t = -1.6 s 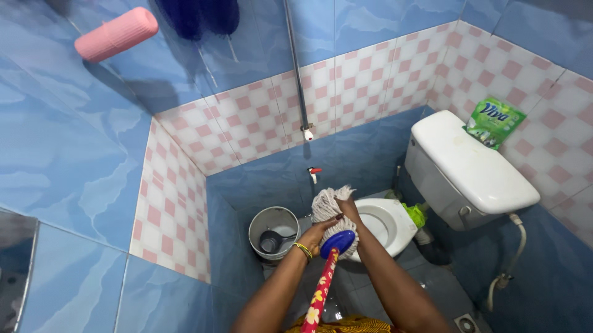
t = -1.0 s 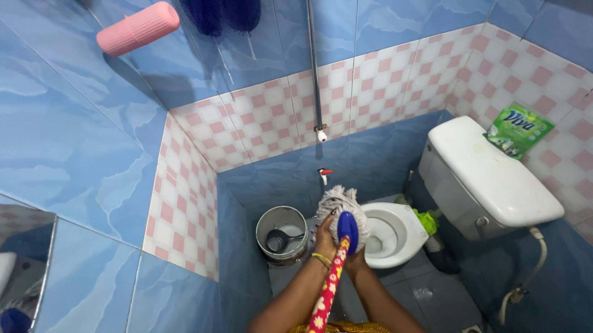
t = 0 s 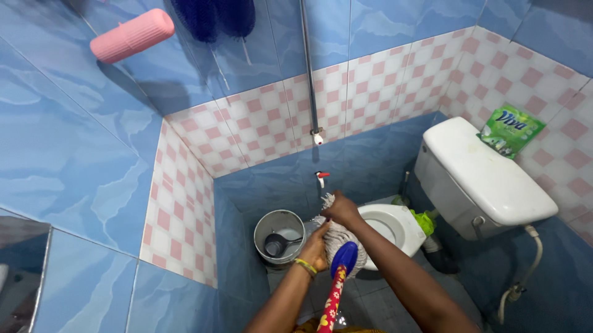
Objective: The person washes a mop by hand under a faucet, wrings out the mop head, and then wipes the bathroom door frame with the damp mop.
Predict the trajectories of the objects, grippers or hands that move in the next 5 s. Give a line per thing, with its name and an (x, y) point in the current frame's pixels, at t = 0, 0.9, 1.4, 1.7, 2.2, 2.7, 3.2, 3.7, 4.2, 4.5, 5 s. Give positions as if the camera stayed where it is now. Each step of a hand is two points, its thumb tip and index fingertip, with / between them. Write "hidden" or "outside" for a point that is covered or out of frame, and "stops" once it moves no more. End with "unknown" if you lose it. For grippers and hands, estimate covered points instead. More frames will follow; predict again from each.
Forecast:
string mop with red floral handle: (341, 270) (357, 264) (353, 265) (353, 267) (351, 271) (363, 269) (362, 269) (357, 267) (338, 259) (334, 270) (329, 279)
left hand: (333, 224)/(343, 227) (340, 223)/(360, 226) (343, 227)/(356, 233) (347, 231)/(355, 238) (339, 225)/(353, 233) (353, 220)/(369, 228) (346, 224)/(367, 228) (353, 229)/(366, 241) (333, 216)/(346, 231) (327, 230)/(338, 239) (324, 237)/(335, 253)
right hand: (323, 213)/(333, 197) (353, 209)/(340, 206) (342, 210)/(335, 209) (331, 219)/(327, 219) (329, 220)/(333, 215) (354, 221)/(339, 216) (366, 212)/(348, 206) (344, 220)/(331, 213) (321, 213)/(316, 212) (310, 228)/(312, 224) (311, 231)/(308, 229)

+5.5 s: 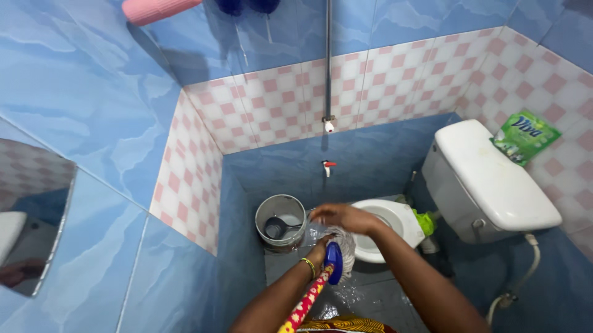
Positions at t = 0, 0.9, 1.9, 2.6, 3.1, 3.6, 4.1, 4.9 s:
string mop with red floral handle: (326, 273) (359, 165) (368, 159) (454, 172) (587, 216) outside outside hidden
left hand: (332, 235)/(345, 246) (344, 238)/(347, 227) (358, 216)/(354, 221) (401, 247)/(393, 251) (488, 269)/(490, 276) outside outside outside
right hand: (323, 223)/(313, 218) (334, 192)/(347, 205) (369, 219)/(363, 219) (429, 208)/(423, 193) (502, 243)/(512, 238) outside outside outside

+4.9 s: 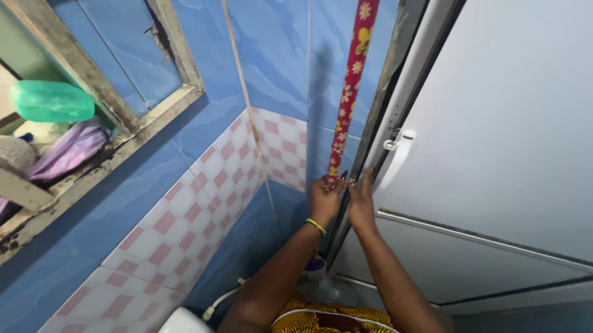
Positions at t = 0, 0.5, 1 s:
string mop with red floral handle: (340, 139) (309, 158) (283, 199)
white door with lever handle: (482, 185) (451, 211) (405, 235)
left hand: (343, 180)/(343, 184) (320, 206)/(320, 209) (285, 242)/(286, 248)
right hand: (350, 185)/(365, 169) (324, 211)/(354, 195) (310, 231)/(340, 225)

